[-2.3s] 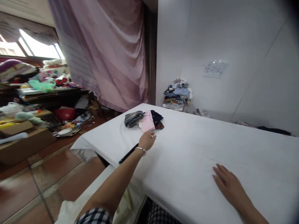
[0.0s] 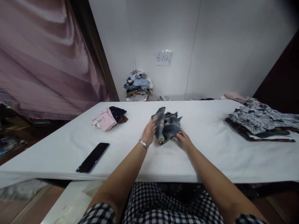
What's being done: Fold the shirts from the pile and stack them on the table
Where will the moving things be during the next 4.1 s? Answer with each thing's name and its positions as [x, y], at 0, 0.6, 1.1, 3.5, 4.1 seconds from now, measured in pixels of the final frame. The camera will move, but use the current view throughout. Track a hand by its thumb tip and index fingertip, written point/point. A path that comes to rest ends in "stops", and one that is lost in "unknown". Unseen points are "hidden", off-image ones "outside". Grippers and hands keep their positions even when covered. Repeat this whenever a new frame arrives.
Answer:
blue and tan plaid shirt: [166, 126] [168, 124] [157, 130] [159, 125] [155, 128]
left hand: [150, 119]/[153, 121] [171, 134]/[169, 127] [132, 133]/[125, 130] unknown
right hand: [176, 133]/[174, 126] [178, 131]/[178, 129] [180, 135]/[182, 125] [213, 137]/[212, 132] [202, 137]/[205, 132]

